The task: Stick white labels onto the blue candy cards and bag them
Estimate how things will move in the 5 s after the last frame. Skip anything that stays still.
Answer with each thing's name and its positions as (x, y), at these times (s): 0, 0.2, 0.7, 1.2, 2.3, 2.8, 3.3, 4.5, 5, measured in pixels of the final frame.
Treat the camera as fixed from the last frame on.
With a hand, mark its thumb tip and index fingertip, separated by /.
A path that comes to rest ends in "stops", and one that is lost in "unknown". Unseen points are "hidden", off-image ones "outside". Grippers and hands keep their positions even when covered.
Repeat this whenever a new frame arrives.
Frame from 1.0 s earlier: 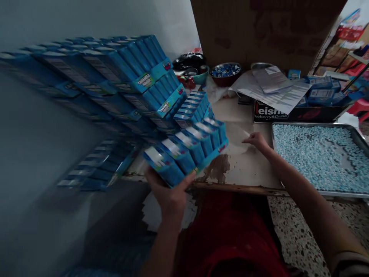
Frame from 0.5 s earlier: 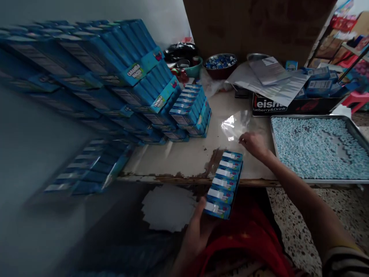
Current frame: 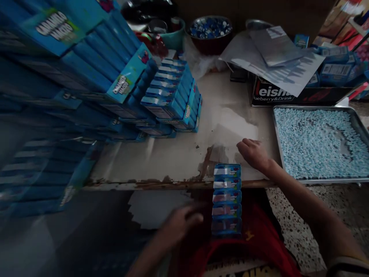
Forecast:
tray of blue candy packs: (227, 200) (227, 200) (227, 200) (227, 197) (229, 193) (230, 196) (232, 185) (62, 182) (17, 181)
clear plastic bag: (229, 135) (227, 137) (232, 137) (232, 134) (231, 138) (229, 182) (232, 178) (72, 177) (27, 178)
left hand: (201, 197)/(201, 192) (217, 153)/(216, 145) (213, 156)/(215, 160) (211, 163)/(209, 171) unknown
right hand: (241, 146)/(239, 149) (236, 146)/(234, 148) (241, 161)/(242, 163) (244, 165)/(244, 169) (245, 175)/(242, 177) (255, 243)/(258, 244) (245, 235)/(245, 210) (38, 247)/(54, 202) (150, 210)/(157, 204)

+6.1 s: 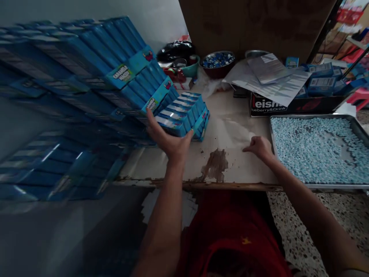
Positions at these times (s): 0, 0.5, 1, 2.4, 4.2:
tray of blue candy packs: (180, 114) (214, 178) (226, 201) (223, 194) (237, 186)
clear plastic bag: (238, 135) (233, 136) (227, 147) (236, 145) (237, 175)
left hand: (194, 127)/(151, 107) (220, 198)/(188, 187) (209, 226)/(212, 201) (206, 171)/(207, 172) unknown
right hand: (244, 149)/(251, 148) (234, 146)/(236, 145) (226, 160)/(229, 158) (236, 174)/(233, 177) (240, 229)/(246, 203)

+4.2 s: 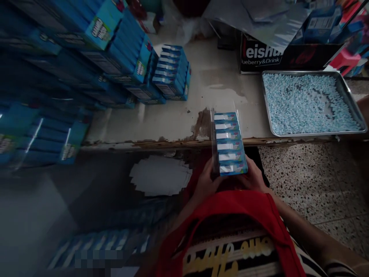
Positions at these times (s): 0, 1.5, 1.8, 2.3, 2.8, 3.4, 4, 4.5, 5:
tray of blue candy packs: (229, 144) (178, 135) (147, 131) (38, 117) outside stops
tray of blue candy packs: (172, 72) (172, 72) (172, 72) (172, 72) (172, 72) (169, 69) (186, 111) (206, 133) hidden
clear plastic bag: (227, 138) (178, 135) (147, 131) (38, 117) outside stops
clear plastic bag: hidden hidden hidden hidden hidden (221, 87) (231, 63) (225, 56) (192, 58)
right hand: (235, 174)/(239, 153) (201, 152)/(195, 129) (152, 165)/(146, 144) (170, 152)/(174, 152) (234, 103)/(231, 103) (238, 98)/(236, 102) (245, 58)/(252, 75) (226, 84)/(226, 86) (212, 78)/(213, 82)

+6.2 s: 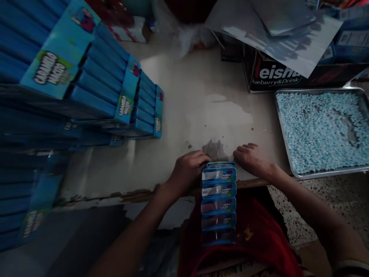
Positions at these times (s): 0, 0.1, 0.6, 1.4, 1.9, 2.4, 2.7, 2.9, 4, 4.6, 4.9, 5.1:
tray of blue candy packs: (219, 202) (219, 202) (219, 200) (223, 195) (225, 198) (218, 194) (221, 163) (222, 162) (218, 159) (172, 172) hidden hidden
clear plastic bag: (222, 131) (222, 131) (219, 129) (216, 131) (226, 171) (217, 187) (220, 164) (221, 162) (218, 163) (166, 185) hidden hidden
left hand: (209, 162)/(212, 163) (210, 162)/(212, 164) (195, 168)/(198, 172) (201, 174)/(203, 177) (213, 215)/(215, 209) (228, 246)/(214, 211) (226, 214)/(217, 196) (224, 212)/(216, 195) (219, 215)/(204, 192) outside/(117, 263) unknown
right hand: (236, 156)/(235, 158) (237, 159)/(237, 162) (237, 168)/(236, 175) (241, 176)/(235, 177) (247, 233)/(246, 230) (253, 257)/(246, 217) (239, 208)/(238, 191) (238, 204)/(237, 193) (246, 211)/(248, 188) (153, 217)/(169, 163) unknown

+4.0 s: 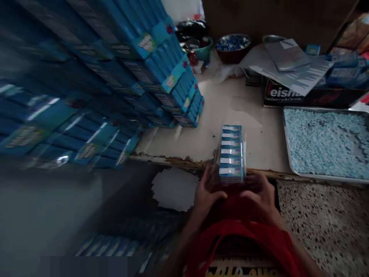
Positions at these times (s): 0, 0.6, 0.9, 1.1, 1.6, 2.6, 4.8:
tray of blue candy packs: (231, 154) (199, 151) outside outside outside stops
clear plastic bag: (231, 155) (195, 155) outside outside outside stops
clear plastic bag: hidden hidden hidden hidden hidden (237, 116) (266, 112)
left hand: (225, 185)/(217, 170) (155, 181)/(170, 173) unknown
right hand: (246, 186)/(251, 173) (195, 149)/(204, 134) unknown

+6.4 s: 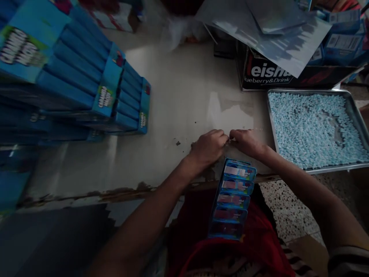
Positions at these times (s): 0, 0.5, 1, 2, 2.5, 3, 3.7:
tray of blue candy packs: (232, 200) (232, 200) (232, 196) (229, 191) (224, 199) (223, 174) (227, 165)
clear plastic bag: (229, 117) (244, 136) (241, 124) (229, 148) (224, 194) (224, 173) (228, 170)
left hand: (222, 143)/(225, 144) (232, 151)/(231, 155) (218, 154)/(223, 158) unknown
right hand: (233, 140)/(232, 139) (253, 163)/(253, 167) (257, 158)/(254, 166) (250, 186)/(244, 188) (254, 247)/(255, 248) (236, 224)/(243, 188) (240, 204)/(238, 183)

